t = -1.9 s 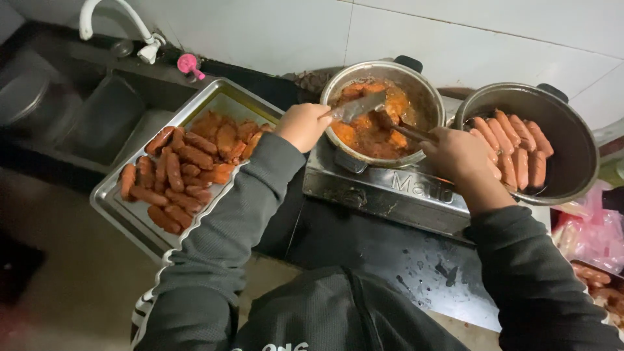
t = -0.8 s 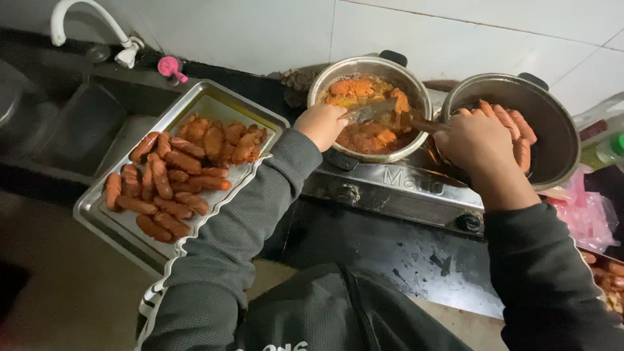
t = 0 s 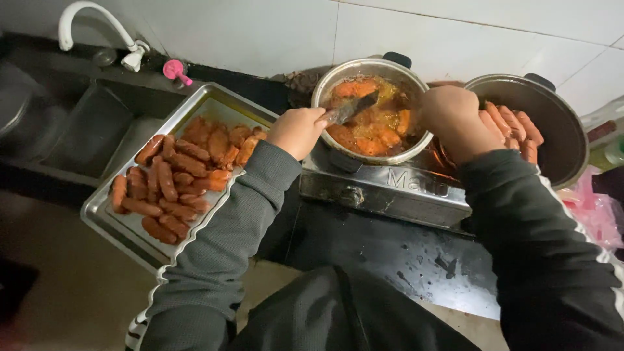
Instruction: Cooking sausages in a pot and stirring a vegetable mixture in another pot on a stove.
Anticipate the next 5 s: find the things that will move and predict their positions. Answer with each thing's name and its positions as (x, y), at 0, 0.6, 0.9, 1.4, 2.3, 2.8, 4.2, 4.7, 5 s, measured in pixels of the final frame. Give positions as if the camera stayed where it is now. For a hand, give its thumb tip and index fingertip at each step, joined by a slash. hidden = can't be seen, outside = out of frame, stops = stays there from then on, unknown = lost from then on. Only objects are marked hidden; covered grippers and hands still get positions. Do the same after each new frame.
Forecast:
kitchen knife with wooden handle: (346, 112) (328, 105) (321, 103) (316, 99) (315, 109) (324, 107) (311, 100) (326, 105) (323, 104)
metal tongs: (419, 117) (398, 108) (396, 104) (362, 109) (375, 107) (362, 138) (376, 131) (372, 124) (381, 124)
left hand: (324, 123)/(324, 113) (314, 110)/(312, 105) (303, 107)/(296, 113) (295, 108)/(297, 96) (299, 116)/(298, 107) (310, 114)/(307, 108) (291, 106)/(292, 99) (310, 114)/(307, 119) (307, 110)/(300, 120)
right hand: (422, 112)/(430, 112) (416, 101)/(422, 103) (405, 103)/(422, 104) (377, 123)/(379, 126) (385, 117)/(391, 115) (376, 151)/(384, 148) (390, 138)/(393, 135) (400, 156)/(382, 137) (400, 132)/(402, 124)

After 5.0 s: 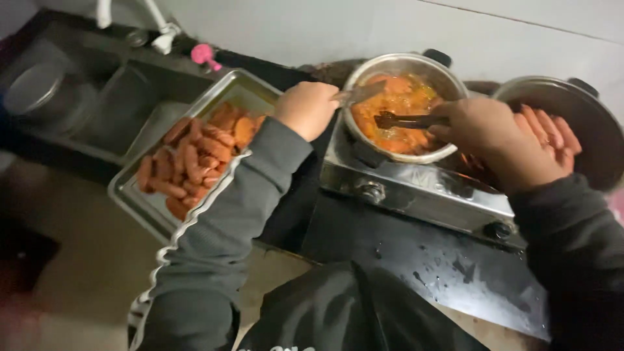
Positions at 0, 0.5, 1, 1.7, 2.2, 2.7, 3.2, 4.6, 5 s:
kitchen knife with wooden handle: (355, 96) (357, 95) (365, 100) (361, 102) (356, 108) (361, 93) (356, 93) stops
metal tongs: (412, 121) (430, 131) (434, 110) (438, 109) (422, 111) (425, 96) (420, 95) (435, 86) (408, 90)
left hand: (338, 101)/(330, 111) (343, 101)/(339, 89) (352, 107)/(348, 105) (347, 104)/(341, 102) (343, 104)/(332, 114) (349, 94)/(338, 109) (337, 92)/(330, 109) (341, 91)/(335, 99) (339, 96)/(332, 101)
right hand: (432, 130)/(434, 122) (472, 136)/(496, 134) (442, 116)/(447, 119) (446, 114)/(450, 117) (432, 120)/(441, 121) (439, 105)/(446, 105) (433, 109)/(432, 101) (449, 95)/(445, 90) (420, 101)/(419, 98)

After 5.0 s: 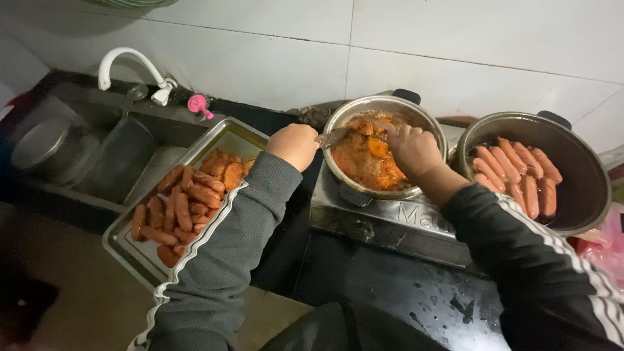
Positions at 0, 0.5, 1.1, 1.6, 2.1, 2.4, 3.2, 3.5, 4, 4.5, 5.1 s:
kitchen knife with wooden handle: (331, 137) (324, 142) (325, 144) (326, 145) (327, 146) (329, 146) (360, 130) (413, 151) (454, 168) (471, 166) (471, 165)
metal tongs: (386, 132) (403, 120) (395, 145) (398, 145) (408, 141) (394, 155) (556, 196) (524, 185) (552, 179) (550, 187) (588, 177)
long reddish fried food piece: (368, 127) (375, 105) (366, 127) stops
left hand: (317, 144)/(313, 148) (308, 142)/(304, 150) (310, 146)/(308, 152) (308, 141)/(302, 160) (308, 142)/(304, 161) (310, 144)/(304, 161) (323, 154)/(324, 138) (372, 176)/(369, 159) (423, 198)/(415, 179) (438, 196)/(429, 177) (440, 195)/(430, 176)
right hand: (399, 141)/(398, 138) (410, 137)/(414, 128) (408, 168)/(409, 156) (403, 152)/(410, 151) (412, 155)/(418, 151) (403, 165)/(405, 162) (557, 218)/(569, 207) (533, 201)/(538, 193) (563, 198)/(562, 190) (564, 193)/(563, 186) (600, 189)/(597, 186)

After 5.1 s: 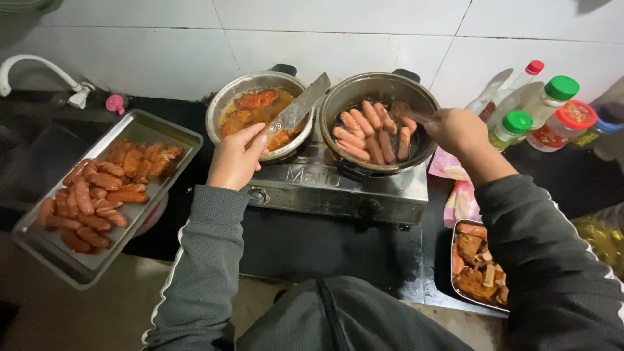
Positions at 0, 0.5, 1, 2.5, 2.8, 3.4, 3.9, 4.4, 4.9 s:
kitchen knife with wooden handle: (293, 111) (299, 111) (295, 116) (282, 121) (275, 123) (276, 120) (281, 122) (295, 128) (305, 116)
metal tongs: (419, 116) (429, 116) (417, 139) (382, 124) (381, 118) (397, 129) (390, 130) (431, 141) (492, 156)
left hand: (266, 139)/(266, 126) (270, 139)/(270, 126) (263, 145)/(265, 131) (250, 152)/(249, 138) (243, 153)/(242, 142) (243, 152)/(242, 140) (248, 154)/(247, 141) (263, 153)/(264, 138) (276, 146)/(276, 129)
right hand: (425, 124)/(431, 123) (430, 125)/(441, 123) (432, 144)/(441, 140) (392, 129)/(398, 127) (385, 125)/(398, 118) (408, 137)/(414, 131) (394, 133)/(407, 130) unknown

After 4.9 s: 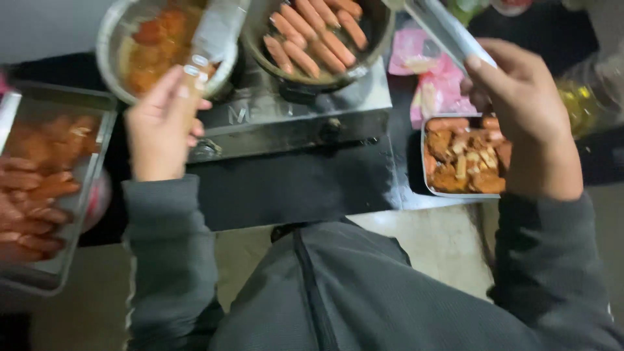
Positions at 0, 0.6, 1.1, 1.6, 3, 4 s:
kitchen knife with wooden handle: (212, 37) (230, 29) (192, 48) (187, 54) (173, 58) (177, 55)
metal tongs: (450, 35) (371, 48) (355, 30) (327, 22) (306, 32) (301, 22)
left hand: (186, 89)/(181, 66) (198, 86)/(193, 64) (169, 113)/(162, 91) (166, 119)/(157, 99) (156, 120)/(149, 102) (156, 121)/(149, 101)
right hand: (469, 59)/(455, 54) (387, 53)/(393, 41) (367, 38)/(374, 28) (340, 23)/(347, 20) (319, 43)/(327, 31) (306, 32)/(318, 16)

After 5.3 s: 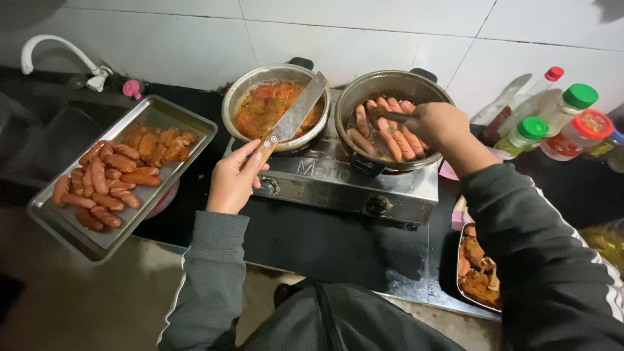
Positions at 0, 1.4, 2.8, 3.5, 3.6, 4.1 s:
kitchen knife with wooden handle: (292, 119) (296, 118) (261, 116) (225, 94) (228, 91) (212, 89)
metal tongs: (398, 117) (403, 134) (417, 129) (293, 101) (286, 100) (272, 97)
left hand: (259, 156)/(259, 141) (264, 152)/(263, 138) (235, 155)/(236, 140) (208, 106)/(215, 101) (216, 101)/(219, 100) (199, 85)/(194, 92)
right hand: (404, 124)/(412, 123) (419, 136)/(429, 135) (437, 155)/(428, 153) (301, 105)/(315, 104) (295, 104)/(305, 102) (274, 98)/(294, 93)

